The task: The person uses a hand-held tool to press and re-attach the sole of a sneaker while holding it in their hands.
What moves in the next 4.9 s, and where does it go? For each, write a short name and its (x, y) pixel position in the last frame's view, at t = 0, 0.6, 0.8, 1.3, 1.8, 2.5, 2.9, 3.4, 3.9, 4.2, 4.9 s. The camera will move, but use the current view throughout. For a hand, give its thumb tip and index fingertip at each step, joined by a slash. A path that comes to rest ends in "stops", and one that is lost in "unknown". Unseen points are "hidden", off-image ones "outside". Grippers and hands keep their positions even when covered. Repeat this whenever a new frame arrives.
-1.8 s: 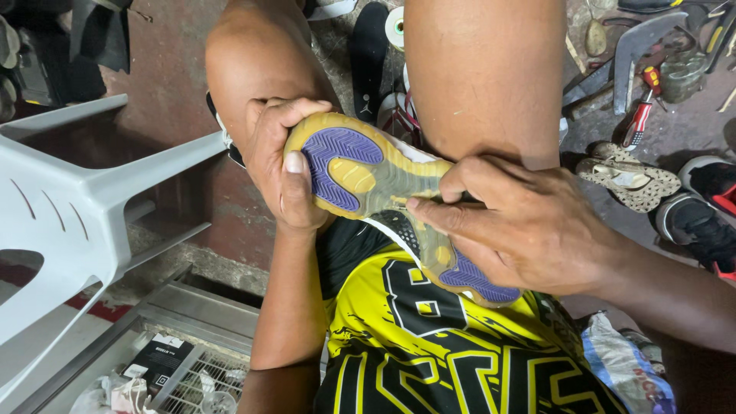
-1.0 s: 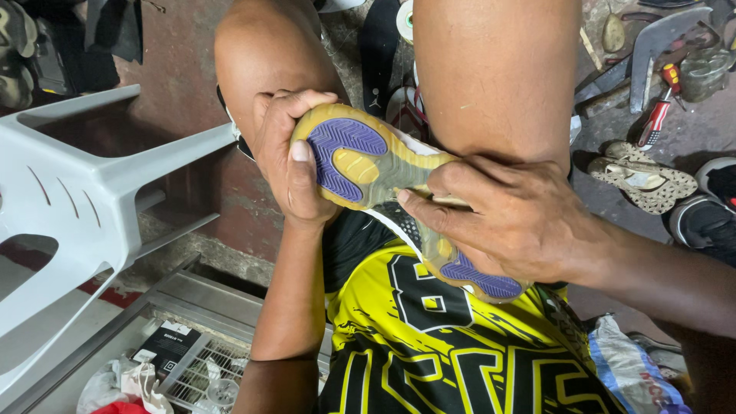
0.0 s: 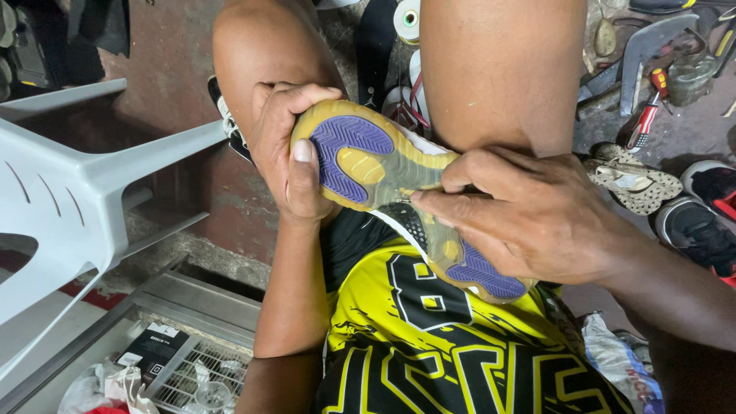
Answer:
sneaker with yellow and purple sole: (405, 193) (409, 190) (409, 196) (415, 182) (409, 191) (406, 189) (400, 177) (399, 163) (400, 185) (395, 213) (342, 171)
wooden-handled awl tool: (435, 193) (433, 194) (448, 201) (434, 170) (421, 175) (414, 178) (418, 170) (423, 162) (468, 178) (461, 180) (427, 205)
left hand: (305, 146)/(331, 95) (306, 147)/(332, 96) (306, 154)/(328, 105) (318, 135)/(318, 115) (323, 143)/(325, 131) (294, 81)/(290, 58) (307, 52)/(296, 27) outside (339, 24)/(344, 38) (306, 223)/(337, 148) (249, 203)/(268, 153)
right hand: (460, 222)/(420, 199) (456, 226)/(412, 201) (457, 227)/(429, 199) (440, 216)/(450, 153) (435, 213)/(435, 164) (428, 210)/(427, 168) (427, 203)/(428, 158) (430, 187)/(437, 147) (439, 194)/(444, 157) (440, 192)/(440, 161) (432, 219)/(414, 190)

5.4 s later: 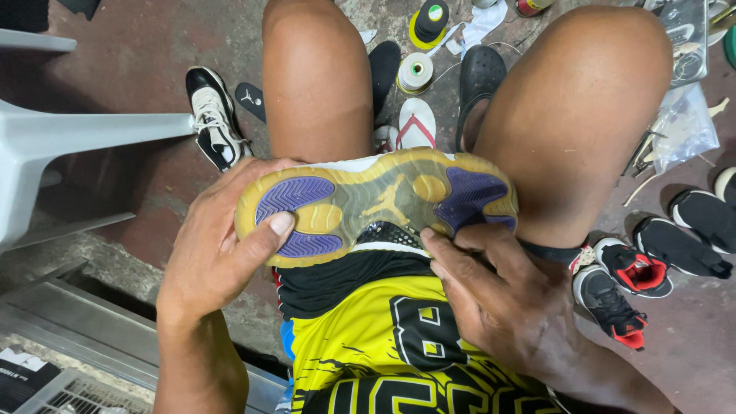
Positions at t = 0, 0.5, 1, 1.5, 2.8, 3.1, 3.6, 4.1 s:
sneaker with yellow and purple sole: (377, 205) (367, 199) (373, 192) (370, 187) (362, 193) (367, 196) (370, 196) (373, 192)
wooden-handled awl tool: hidden hidden hidden hidden (449, 219) (447, 250) hidden hidden
left hand: (287, 220)/(297, 173) (283, 195)/(263, 146) (286, 191)/(271, 151) (288, 189)/(273, 151) (273, 185)/(269, 148) (265, 192)/(264, 162) (268, 185)/(266, 163) (268, 180)/(265, 159)
right hand: (440, 269)/(430, 238) (431, 256)/(412, 224) (421, 253)/(404, 216) (414, 244)/(397, 206) (428, 223)/(397, 195) (447, 257)/(432, 221) (444, 262)/(428, 224) (443, 269)/(424, 224)

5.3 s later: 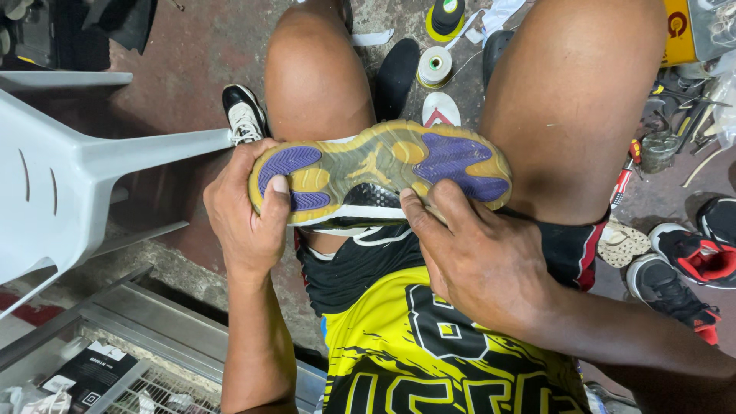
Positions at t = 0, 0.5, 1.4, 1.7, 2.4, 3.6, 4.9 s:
wooden-handled awl tool: (432, 209) (411, 197) hidden hidden hidden hidden hidden
left hand: (285, 173)/(278, 148) (284, 177)/(281, 150) (265, 176)/(263, 151) (264, 169)/(267, 150) (286, 167)/(281, 142) (284, 173)/(285, 151) (269, 158)/(278, 140)
right hand: (427, 247)/(408, 196) (410, 231)/(391, 189) (453, 253)/(439, 215) (456, 252)/(438, 213) (445, 257)/(427, 204) (445, 241)/(424, 201) (467, 250)/(453, 209)

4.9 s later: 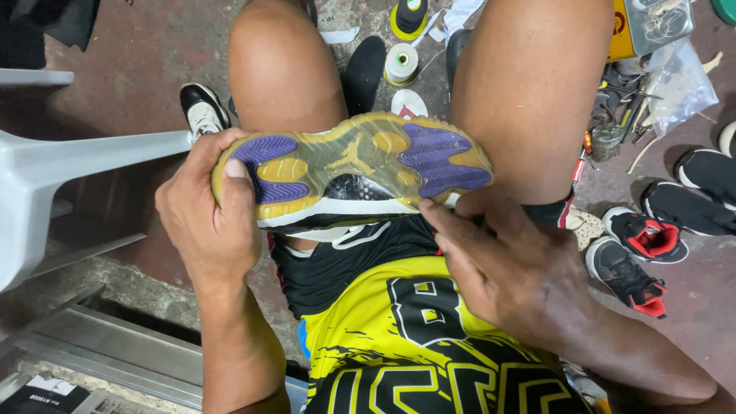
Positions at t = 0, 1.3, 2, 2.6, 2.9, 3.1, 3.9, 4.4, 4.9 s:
sneaker with yellow and purple sole: (353, 173) (345, 192) (350, 237) (341, 212) (342, 224) (343, 234) (424, 254) stops
wooden-handled awl tool: hidden hidden (463, 195) (454, 175) (457, 198) (463, 222) (497, 257) (461, 240) (459, 235)
left hand: (239, 155)/(248, 137) (245, 200)/(247, 161) (272, 283)/(248, 224) (239, 216)/(240, 159) (227, 187)/(252, 135) (243, 178)/(277, 124) (406, 114)/(443, 119) (406, 119)/(450, 121) (405, 120)/(446, 122)
right hand: (447, 241)/(431, 200) (427, 244)/(400, 212) (437, 207)/(439, 182) (430, 187)/(428, 152) (432, 210)/(433, 182) (443, 234)/(444, 204) (479, 253)/(482, 227) (446, 255)/(437, 230) (447, 256)/(435, 224)

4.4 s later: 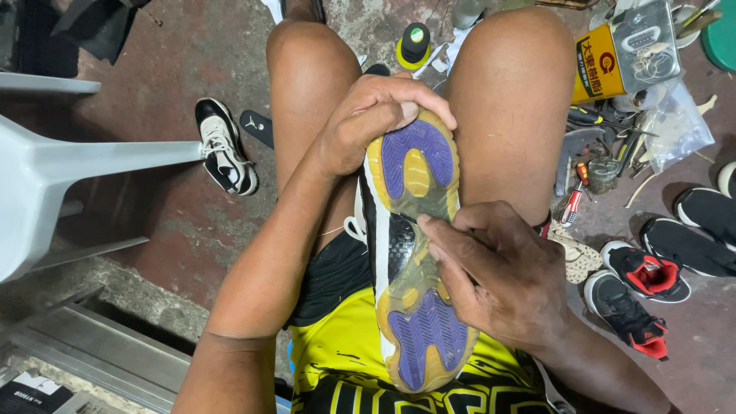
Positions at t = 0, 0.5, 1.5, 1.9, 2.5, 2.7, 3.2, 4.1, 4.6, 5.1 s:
wooden-handled awl tool: (451, 235) (450, 231) (436, 218) (394, 203) (436, 232) (445, 230) (433, 215) (450, 233) (444, 225) (402, 215)
left hand: (404, 118)/(447, 125) (405, 122)/(445, 126) (398, 111)/(436, 131) (401, 115)/(439, 133) (398, 115)/(436, 132) (398, 115)/(436, 132) (397, 116)/(437, 133) (395, 118)/(435, 132) stops
right hand: (437, 250)/(428, 222) (438, 252)/(426, 217) (433, 247)/(409, 213) (413, 230)/(400, 202) (441, 251)/(427, 224) (438, 252)/(422, 224) (431, 245)/(413, 213) (442, 255)/(423, 227) (438, 252)/(416, 220) (420, 245)/(405, 217)

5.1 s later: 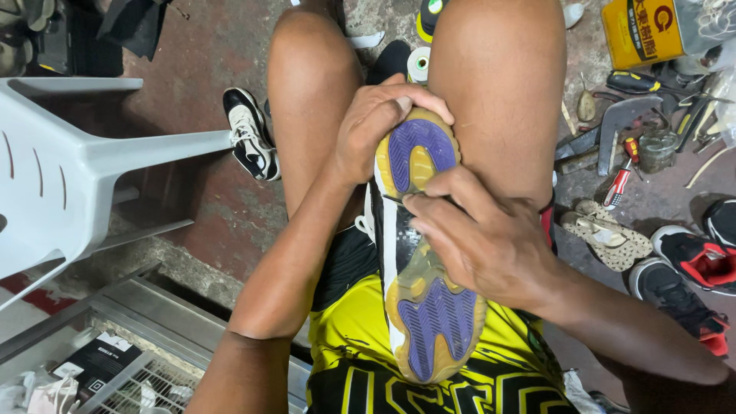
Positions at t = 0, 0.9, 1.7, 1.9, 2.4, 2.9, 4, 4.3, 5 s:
sneaker with yellow and purple sole: (420, 246) (410, 242) (412, 239) (410, 239) (408, 243) (404, 238) (380, 245) (383, 249) (393, 246)
wooden-handled awl tool: (405, 201) (436, 211) (441, 209) (442, 203) (424, 203) (464, 228) (431, 230) (435, 241) (436, 229)
left hand: (400, 104)/(441, 118) (401, 98)/(430, 121) (399, 96)/(426, 122) (394, 98)/(421, 122) (404, 116)/(415, 122) (397, 86)/(394, 116) (340, 100)/(351, 130) (319, 116)/(345, 143) (301, 141)/(332, 153)
right hand: (424, 232)/(407, 203) (439, 226)/(423, 194) (442, 224)/(422, 195) (438, 220)/(417, 192) (422, 208)/(412, 183) (453, 226)/(439, 193) (421, 235)/(400, 203) (426, 246)/(401, 216) (426, 239)/(397, 213)

